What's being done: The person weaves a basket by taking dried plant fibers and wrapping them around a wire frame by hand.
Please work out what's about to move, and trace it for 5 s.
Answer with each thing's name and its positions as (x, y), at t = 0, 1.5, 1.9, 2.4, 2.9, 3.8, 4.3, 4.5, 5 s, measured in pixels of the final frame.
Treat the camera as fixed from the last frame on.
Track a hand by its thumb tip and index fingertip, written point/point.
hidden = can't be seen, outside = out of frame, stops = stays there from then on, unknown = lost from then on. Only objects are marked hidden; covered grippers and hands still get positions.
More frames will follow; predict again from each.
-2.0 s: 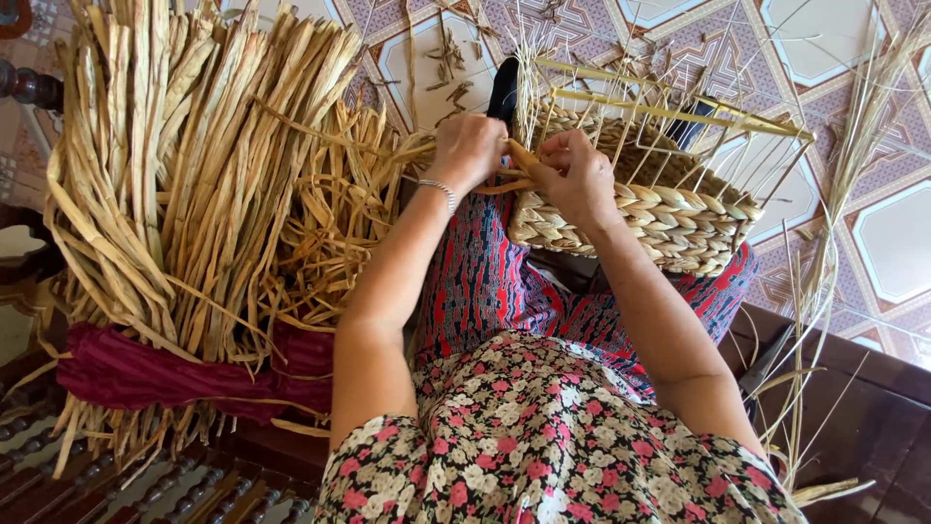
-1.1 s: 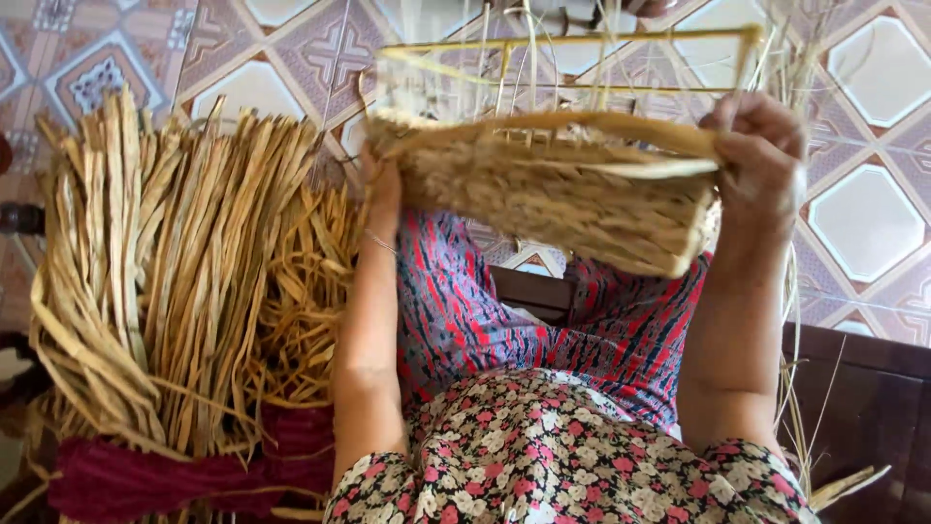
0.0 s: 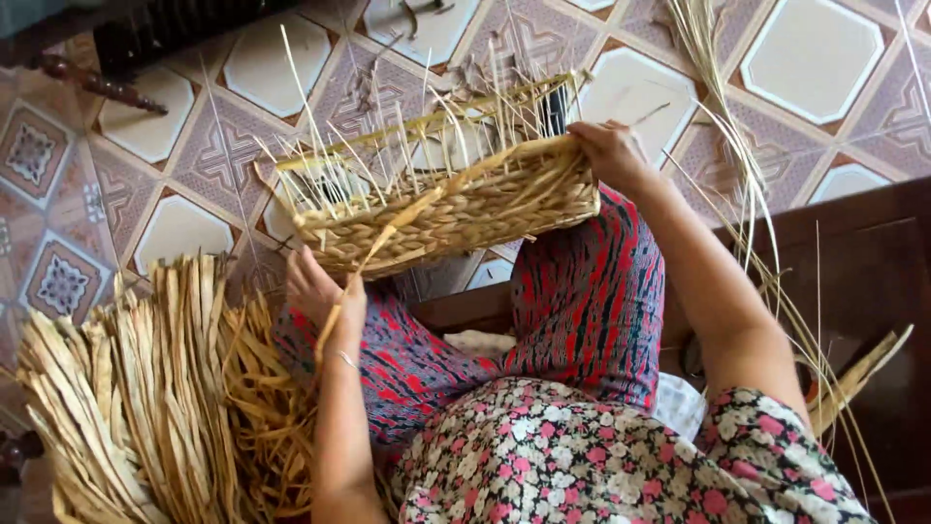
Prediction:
flat golden dried fiber strand: (407, 213) (398, 192) (382, 180) (391, 188) (380, 178) (386, 180) (383, 188) (403, 230) (434, 253)
left hand: (356, 264)/(306, 245) (510, 136)/(519, 141) (518, 168)/(506, 139) (500, 184)/(492, 198) (576, 196)/(548, 164) (528, 130)/(529, 131) (528, 144)/(533, 145) (513, 140)/(525, 144) (522, 180)/(517, 149)
right hand: (577, 141)/(573, 129) (557, 141)/(554, 135) (548, 150)/(545, 146) (560, 129)/(565, 134) (544, 147)/(544, 137) (555, 154)/(550, 147) (558, 149)/(552, 149) (551, 149)/(548, 147) (550, 159)/(548, 158)

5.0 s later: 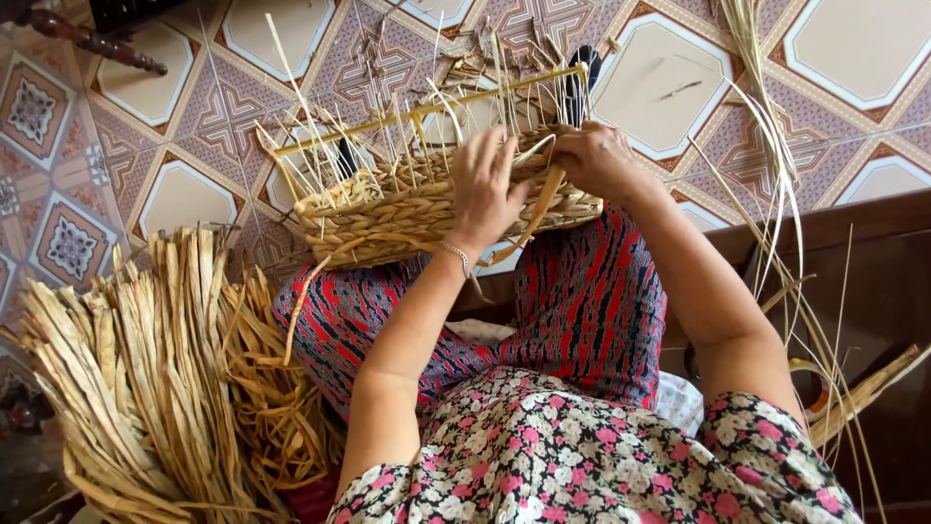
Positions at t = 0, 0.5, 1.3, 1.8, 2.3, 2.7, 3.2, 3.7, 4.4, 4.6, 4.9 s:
woven basket on wire frame: (441, 175) (449, 170) (477, 175) (486, 171) (463, 175) (446, 181) stops
flat golden dried fiber strand: (436, 247) (465, 262) (472, 228) (485, 237) (492, 257) (443, 252) (440, 256) (440, 181) (405, 112) (401, 107) (403, 114)
long tan dried fiber strand: hidden hidden hidden (249, 248) (401, 221) (409, 218) (411, 217) (448, 199) (406, 238) stops
left hand: (526, 179)/(521, 147) (509, 189)/(500, 193) (227, 299)/(216, 298) (249, 251)/(240, 245) (519, 163)/(523, 148) (556, 165)/(550, 156) (558, 179)/(549, 167) (453, 174)/(439, 183) (519, 152)/(525, 159) (531, 184)/(539, 187) (490, 168)/(494, 151)
right hand: (555, 158)/(553, 157) (560, 141)/(563, 134) (587, 137)/(586, 130) (595, 145)/(593, 140) (596, 151)/(600, 143) (576, 170)/(582, 162) (572, 143)/(577, 130) (551, 163)/(543, 153) (550, 158)/(549, 157) (541, 156)/(542, 153) (538, 172)/(539, 166)

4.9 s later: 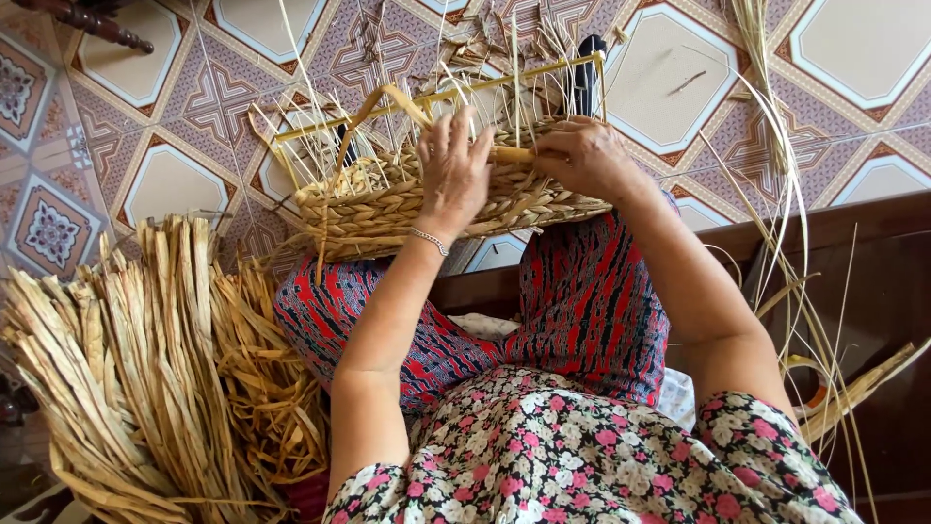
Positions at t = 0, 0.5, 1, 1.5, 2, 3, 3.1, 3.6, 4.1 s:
flat golden dried fiber strand: (400, 96) (469, 186) (444, 196) (435, 177) (429, 200) (487, 239) (487, 240) (467, 239) (484, 211)
long tan dried fiber strand: (400, 230) (383, 237) (402, 226) (413, 172) (413, 170) (397, 200) (397, 202) (391, 209) (393, 196)
left hand: (488, 154)/(492, 136) (463, 179)/(460, 185) (499, 187)/(498, 183) (526, 180)/(525, 171) (502, 141)/(508, 143) (497, 186)/(494, 148) (486, 172)/(495, 161) (455, 200)/(435, 201) (468, 212)/(469, 209)
right hand: (536, 159)/(538, 153) (541, 136)/(549, 143) (535, 155)/(529, 143) (536, 152)/(538, 152) (537, 153)/(540, 152) (525, 153)/(539, 158) (524, 154)/(540, 158) (520, 143)/(525, 124) (529, 158)/(515, 148)

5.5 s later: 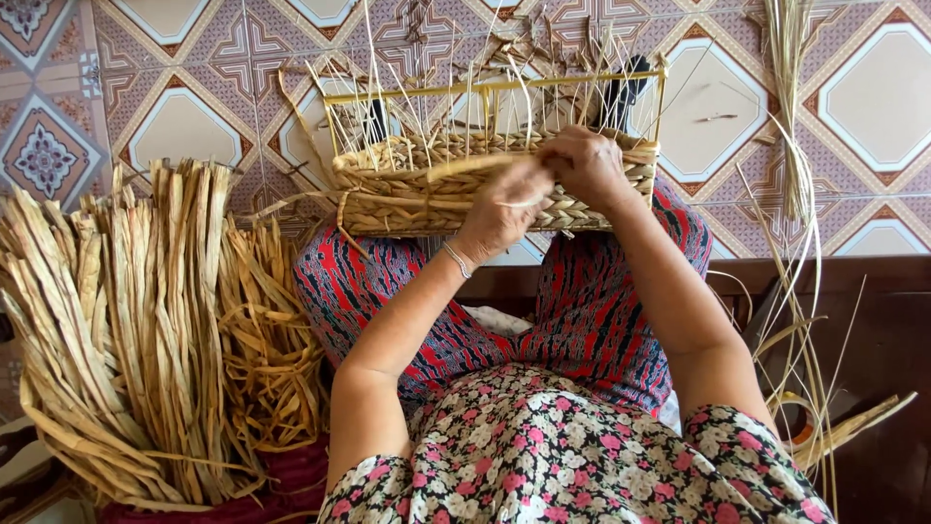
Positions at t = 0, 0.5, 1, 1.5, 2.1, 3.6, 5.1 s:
left hand: (546, 200)/(545, 189) (487, 190)/(476, 199) (364, 180)/(331, 179) (493, 172)/(486, 168) (514, 159)/(513, 169) (462, 199)/(449, 169) (498, 170)/(497, 137)
right hand: (546, 151)/(545, 153) (543, 148)/(545, 148) (544, 143)/(564, 111) (541, 164)/(531, 146) (541, 163)/(544, 157) (531, 140)/(528, 134) (522, 155)/(521, 154)

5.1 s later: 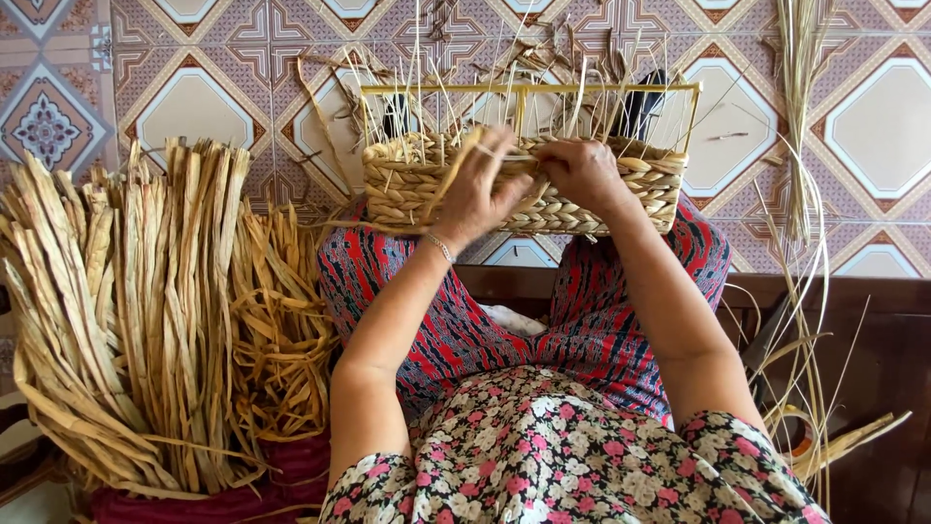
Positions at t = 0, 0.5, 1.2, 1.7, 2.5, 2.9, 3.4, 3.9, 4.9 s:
left hand: (516, 172)/(518, 139) (455, 180)/(457, 178) (475, 154)/(470, 139) (511, 150)/(515, 152) (516, 147)/(517, 148) (500, 149)/(509, 140) (504, 152)/(504, 145) (503, 145)/(504, 140) (463, 188)/(463, 189)
right hand: (540, 158)/(538, 157) (542, 140)/(547, 136) (528, 162)/(528, 153) (547, 141)/(551, 127) (526, 160)/(531, 160) (511, 125)/(521, 99) (541, 119)/(557, 84) (547, 112)/(547, 109) (518, 146)/(531, 129)

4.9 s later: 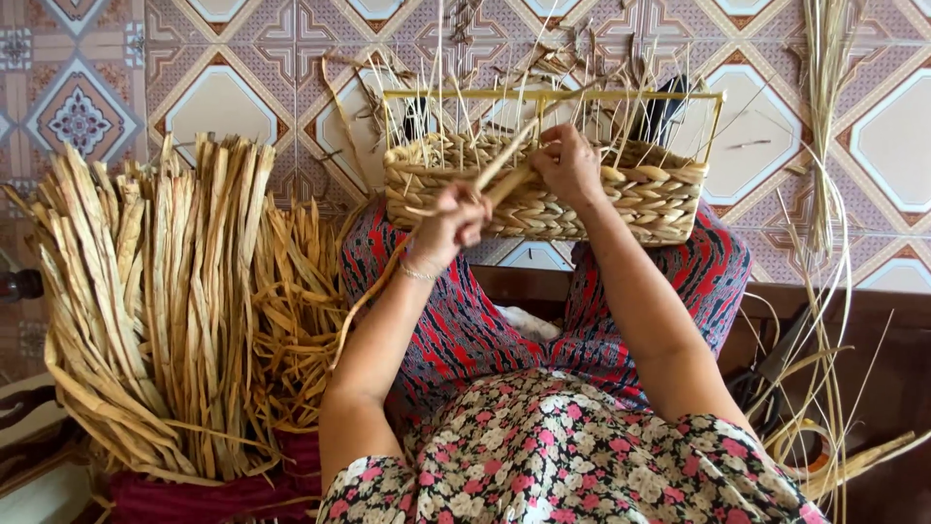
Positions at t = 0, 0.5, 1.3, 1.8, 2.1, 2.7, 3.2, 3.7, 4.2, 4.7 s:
left hand: (478, 197)/(479, 197) (458, 186)/(466, 192) (483, 217)/(488, 222) (386, 157)/(383, 154) (441, 214)/(389, 172) (515, 151)/(520, 154) (488, 165)/(517, 166) (459, 176)/(456, 174) (488, 205)/(473, 180) (493, 166)/(501, 151)
right hand: (534, 157)/(547, 141) (533, 157)/(548, 143) (538, 155)/(555, 135) (548, 148)/(547, 133) (536, 156)/(526, 146) (540, 162)/(540, 158) (528, 149)/(527, 148) (529, 156)/(530, 160) (522, 151)/(517, 145) (519, 162)/(518, 156)

